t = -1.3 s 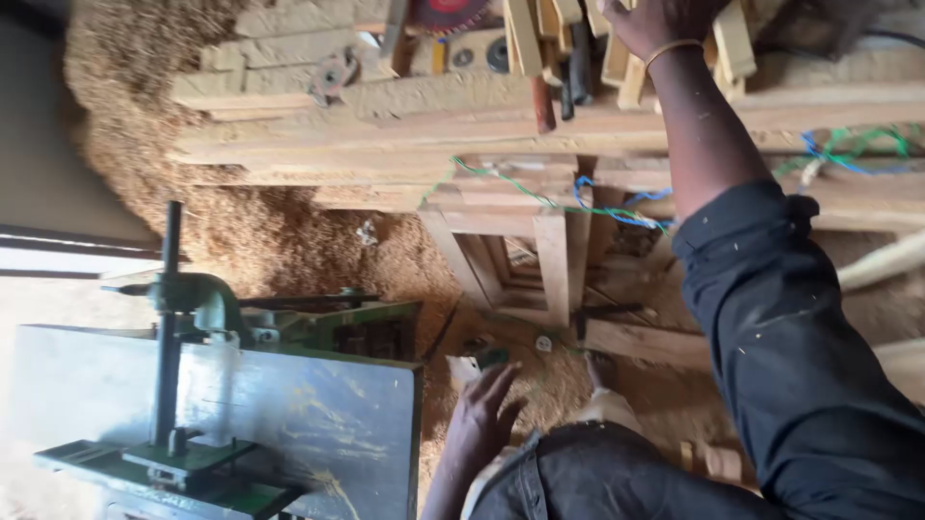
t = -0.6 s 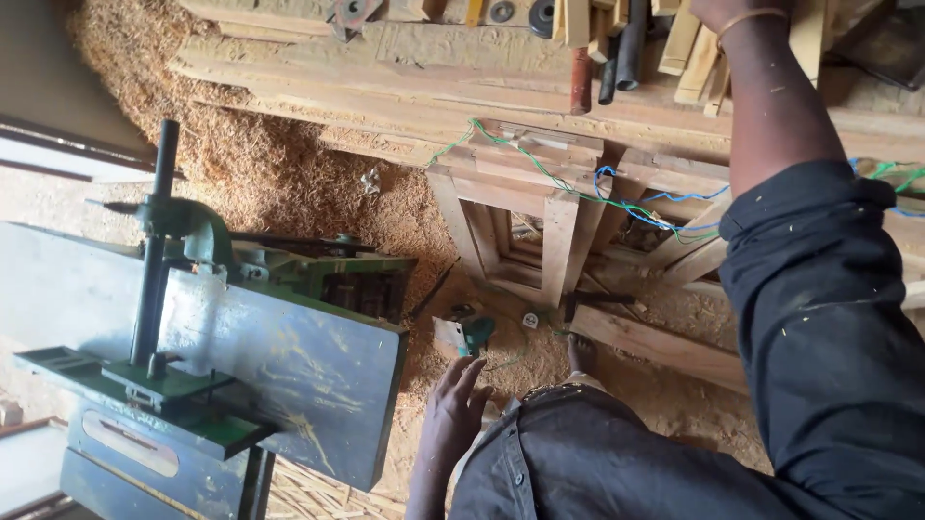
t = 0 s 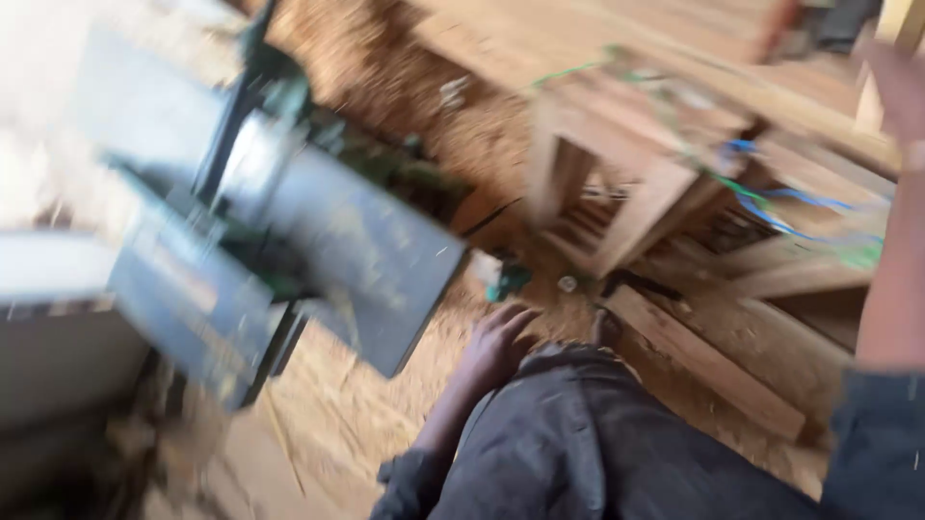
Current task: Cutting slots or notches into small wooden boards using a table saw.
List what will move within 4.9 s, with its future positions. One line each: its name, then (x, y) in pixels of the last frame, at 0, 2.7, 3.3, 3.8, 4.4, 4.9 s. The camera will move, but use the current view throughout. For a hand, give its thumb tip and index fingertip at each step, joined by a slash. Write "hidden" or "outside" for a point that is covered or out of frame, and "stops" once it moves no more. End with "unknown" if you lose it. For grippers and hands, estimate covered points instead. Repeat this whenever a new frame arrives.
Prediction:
bunch of short pencil-marked slats: (892, 61) (315, 307) stops
bunch of longer pale wooden slats: hidden hidden (357, 224) (405, 188) (363, 232) (363, 232)
left hand: (530, 338)/(533, 308) (390, 333)/(362, 316) (335, 380)/(310, 369) (328, 379)/(312, 368) (356, 358)/(341, 344) (282, 412)/(267, 403)
right hand: (807, 87)/(829, 83) (581, 133)/(594, 47) (353, 305)/(328, 254) (438, 244)/(437, 223) (462, 293)/(460, 282) (354, 334)/(343, 315)

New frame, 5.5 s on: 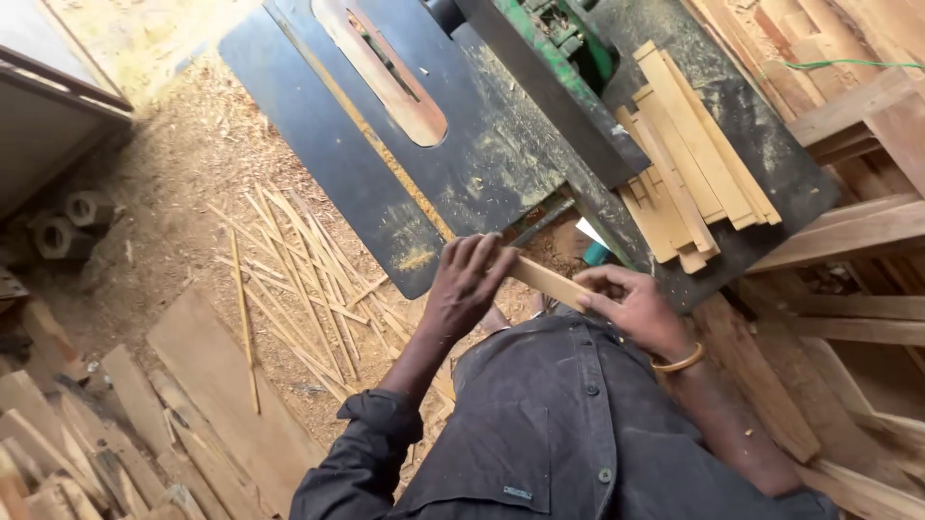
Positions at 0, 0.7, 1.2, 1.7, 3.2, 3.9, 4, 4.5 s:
short wooden slat: (541, 277) (414, 123) (415, 118) (410, 76) (406, 54) (404, 49) (403, 49) (397, 45)
left hand: (496, 269)/(513, 247) (413, 144)/(406, 145) (399, 143)/(392, 115) (392, 106)/(383, 101) (386, 88)/(382, 66) (382, 85)/(380, 58) (383, 85)/(380, 57) (376, 78)/(373, 53)
right hand: (583, 297)/(579, 277) (550, 268)/(550, 251) (414, 141)/(398, 114) (382, 91)/(383, 84) (377, 71)/(372, 63) (373, 69)/(368, 58) (371, 70)/(368, 60) (364, 64)/(360, 53)

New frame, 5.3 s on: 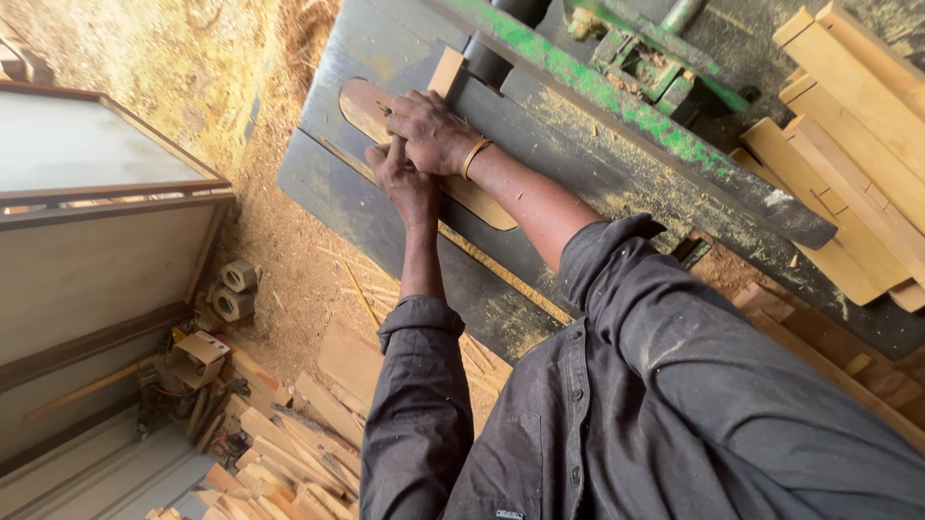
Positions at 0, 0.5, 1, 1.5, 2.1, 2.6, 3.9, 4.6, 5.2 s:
short wooden slat: (425, 103) (480, 237) (476, 236) (480, 202) (465, 151) (462, 136) (449, 137) (441, 128) (429, 124)
left hand: (416, 145)/(408, 131) (472, 274)/(490, 266) (451, 274)/(436, 254) (463, 234)/(452, 212) (448, 186)/(440, 168) (448, 170)/(440, 162) (447, 175)/(429, 162) (434, 168)/(424, 164) (424, 170)/(409, 157)
right hand: (396, 145)/(397, 135) (476, 287)/(478, 280) (490, 239)/(482, 231) (479, 240)/(466, 213) (460, 182)/(448, 158) (434, 182)/(430, 160) (419, 169)/(416, 169) (408, 166)/(407, 164) (400, 162)/(400, 159)

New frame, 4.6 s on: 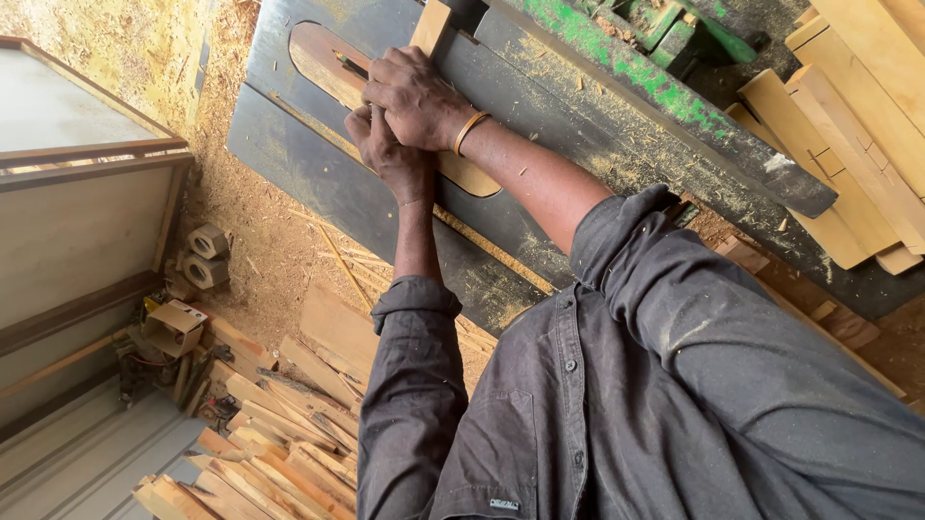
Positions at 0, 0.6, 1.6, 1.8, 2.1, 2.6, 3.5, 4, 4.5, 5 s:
short wooden slat: (408, 62) (394, 59) outside (767, 345) (689, 344) (714, 316) hidden hidden hidden hidden
short wooden slat: (861, 159) (861, 159) (861, 159) (861, 159) (875, 88) (878, 109) (466, 241) (458, 245) (481, 255) (423, 158)
left hand: (403, 109)/(391, 105) (392, 113)/(375, 98) (768, 217)/(832, 189) (919, 218)/outside (873, 184)/outside outside (435, 297)/(424, 284) (426, 312)/(411, 288) (465, 316)/(441, 302) (401, 226)/(385, 210)
right hand: (373, 107)/(373, 105) (364, 103)/(364, 100) outside (766, 347)/(759, 348) (702, 344)/(700, 348) (719, 320)/(720, 321) (650, 345)/(635, 336) (532, 318)/(520, 310) (472, 316)/(454, 293) (401, 226)/(403, 196)

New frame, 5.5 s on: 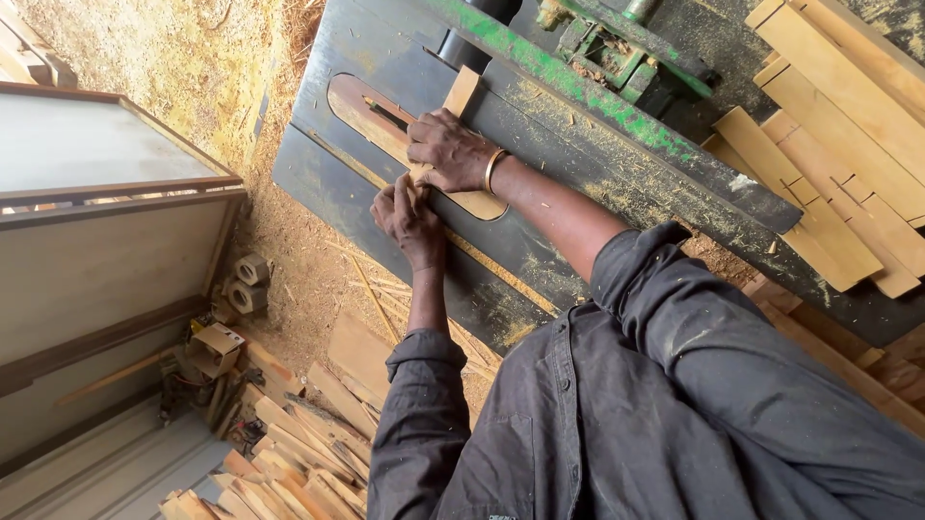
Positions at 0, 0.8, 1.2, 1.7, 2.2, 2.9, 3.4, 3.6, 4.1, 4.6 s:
short wooden slat: (441, 129) (435, 122) (431, 124) (420, 123) (404, 164) (471, 202) (450, 137) (450, 142) (445, 136) (438, 133)
left hand: (421, 189)/(406, 174) (414, 184)/(398, 170) (406, 184)/(393, 169) (388, 182)/(379, 167) (403, 219)/(379, 205) (436, 233)/(415, 212) (428, 195)/(414, 179) (428, 191)/(411, 180) (430, 186)/(405, 176) (424, 180)/(398, 172)
right hand: (421, 187)/(422, 163) (415, 178)/(412, 156) (409, 178)/(407, 154) (394, 174)/(390, 154) (398, 201)/(386, 184) (474, 221)/(446, 212) (434, 192)/(418, 154) (431, 187)/(417, 155) (425, 174)/(415, 156) (419, 169)/(410, 152)

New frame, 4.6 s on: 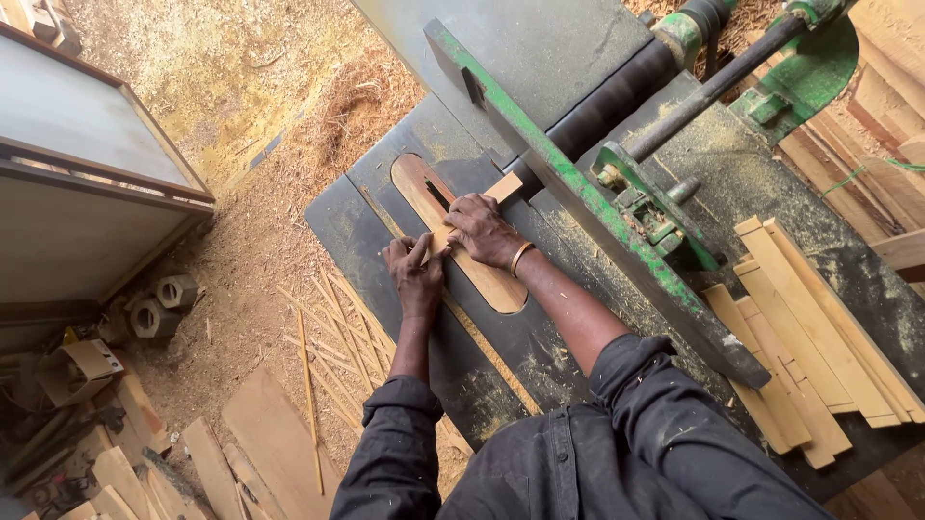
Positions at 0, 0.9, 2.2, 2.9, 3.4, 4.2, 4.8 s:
short wooden slat: (468, 215) (479, 295) hidden hidden hidden hidden hidden
short wooden slat: (756, 368) (756, 368) (824, 389) (496, 321) (512, 296) (502, 241) (493, 231)
left hand: (448, 248)/(428, 233) (425, 312)/(434, 331) (823, 411)/(862, 409) (498, 321)/(506, 296) (477, 333)/(470, 308) (472, 276)/(462, 257) (467, 269)/(456, 252)
right hand: (448, 238)/(446, 222) (461, 320)/(435, 304) (747, 516)/(762, 519) (630, 463)/(629, 450) (479, 334)/(474, 308) (474, 273)/(474, 251) (469, 265)/(466, 246)

